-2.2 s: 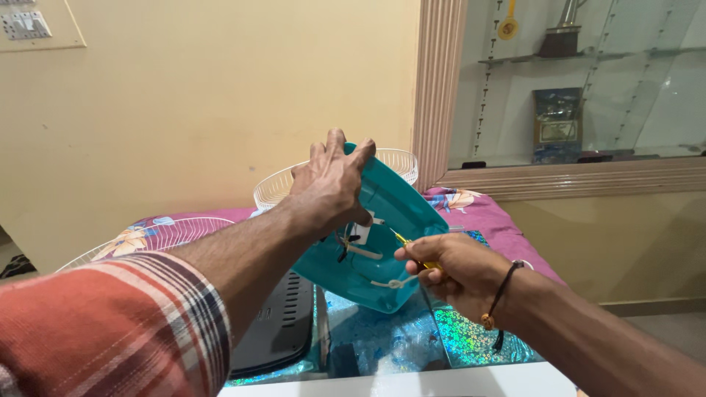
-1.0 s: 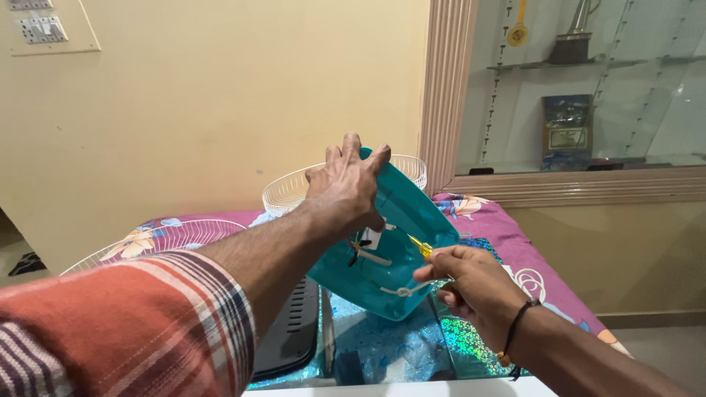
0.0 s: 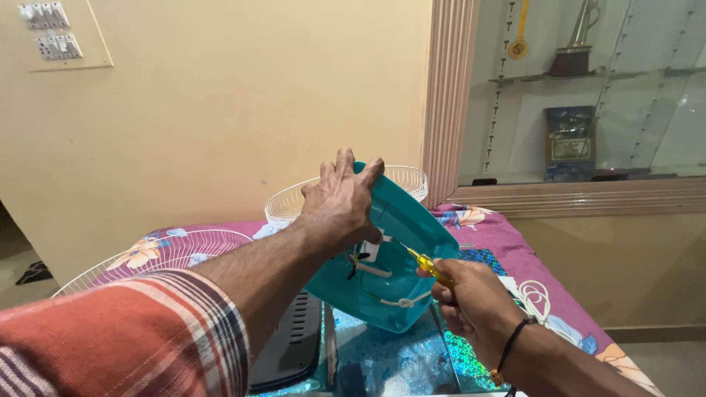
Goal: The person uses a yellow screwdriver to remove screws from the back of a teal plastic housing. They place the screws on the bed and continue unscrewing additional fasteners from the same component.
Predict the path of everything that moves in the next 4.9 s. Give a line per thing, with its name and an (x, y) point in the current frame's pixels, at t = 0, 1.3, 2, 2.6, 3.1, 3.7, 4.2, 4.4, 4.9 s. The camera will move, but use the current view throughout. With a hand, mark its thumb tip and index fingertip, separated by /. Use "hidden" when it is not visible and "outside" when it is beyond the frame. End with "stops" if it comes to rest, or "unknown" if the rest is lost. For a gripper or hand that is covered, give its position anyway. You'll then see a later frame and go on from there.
right hand: (441, 263)/(422, 277) (439, 263)/(423, 277) (434, 260)/(433, 268) (439, 270)/(414, 246) (425, 254)/(428, 269) (428, 254)/(421, 250) (421, 275)/(422, 271) (429, 267)/(420, 251) (430, 279)/(426, 261)

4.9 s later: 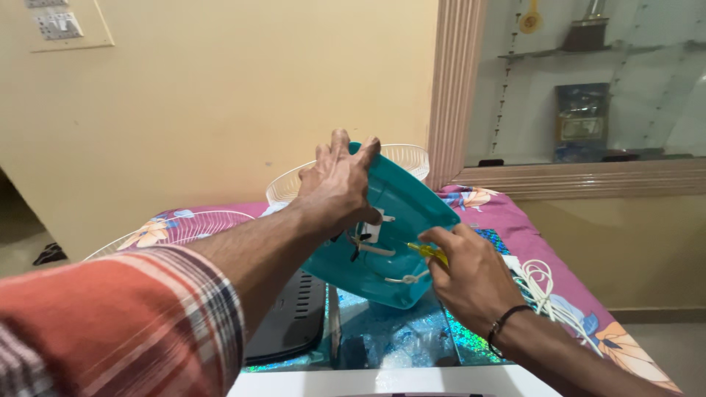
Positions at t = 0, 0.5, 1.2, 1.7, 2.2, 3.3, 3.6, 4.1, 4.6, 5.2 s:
yellow screwdriver: (428, 251) (437, 239) (484, 306) (474, 317) stops
teal plastic fan housing: (379, 229) (380, 232) (376, 230) (376, 229) (379, 230) (371, 230) (373, 227) (364, 231) stops
small metal screw: hidden hidden hidden hidden hidden (407, 226) (424, 244) (450, 252) (528, 269) (671, 392)
left hand: (379, 227)/(377, 145) (375, 230)/(375, 148) (377, 228)/(373, 147) (374, 229)/(367, 149) (377, 227)/(371, 146) (375, 227)/(362, 150) (377, 232)/(358, 141) (401, 247)/(391, 176) (521, 279)/(527, 273) (664, 387)/(641, 384)
right hand: (432, 258)/(427, 240) (436, 251)/(436, 239) (491, 313)/(477, 299) (474, 286)/(465, 272) (399, 215)/(394, 241) (407, 228)/(408, 230) (426, 246)/(426, 248) (455, 254)/(449, 255) (532, 277)/(519, 281) outside/(681, 391)

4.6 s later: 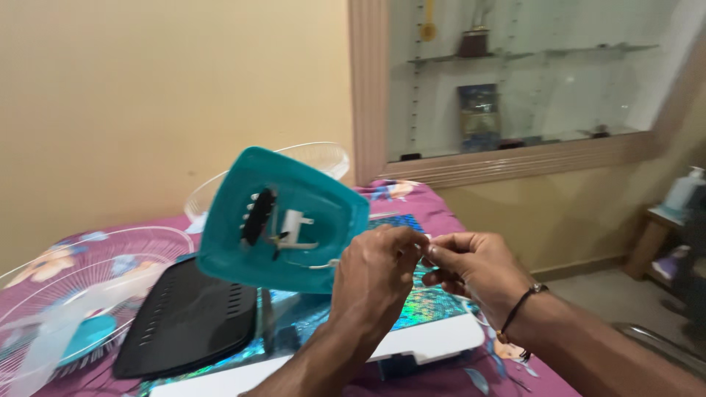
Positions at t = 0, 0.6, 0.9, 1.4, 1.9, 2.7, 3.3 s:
small metal screw: (426, 241) (529, 322) (562, 394) outside hidden hidden hidden
left hand: (415, 248)/(421, 243) (519, 317)/(509, 320) (556, 384)/(549, 394) outside/(520, 388) (513, 364)/(519, 332) (516, 326)/(513, 284) (526, 336)/(513, 281)
right hand: (432, 248)/(424, 253) (545, 326)/(541, 321) outside/(562, 391) outside outside outside (549, 330)/(544, 328)

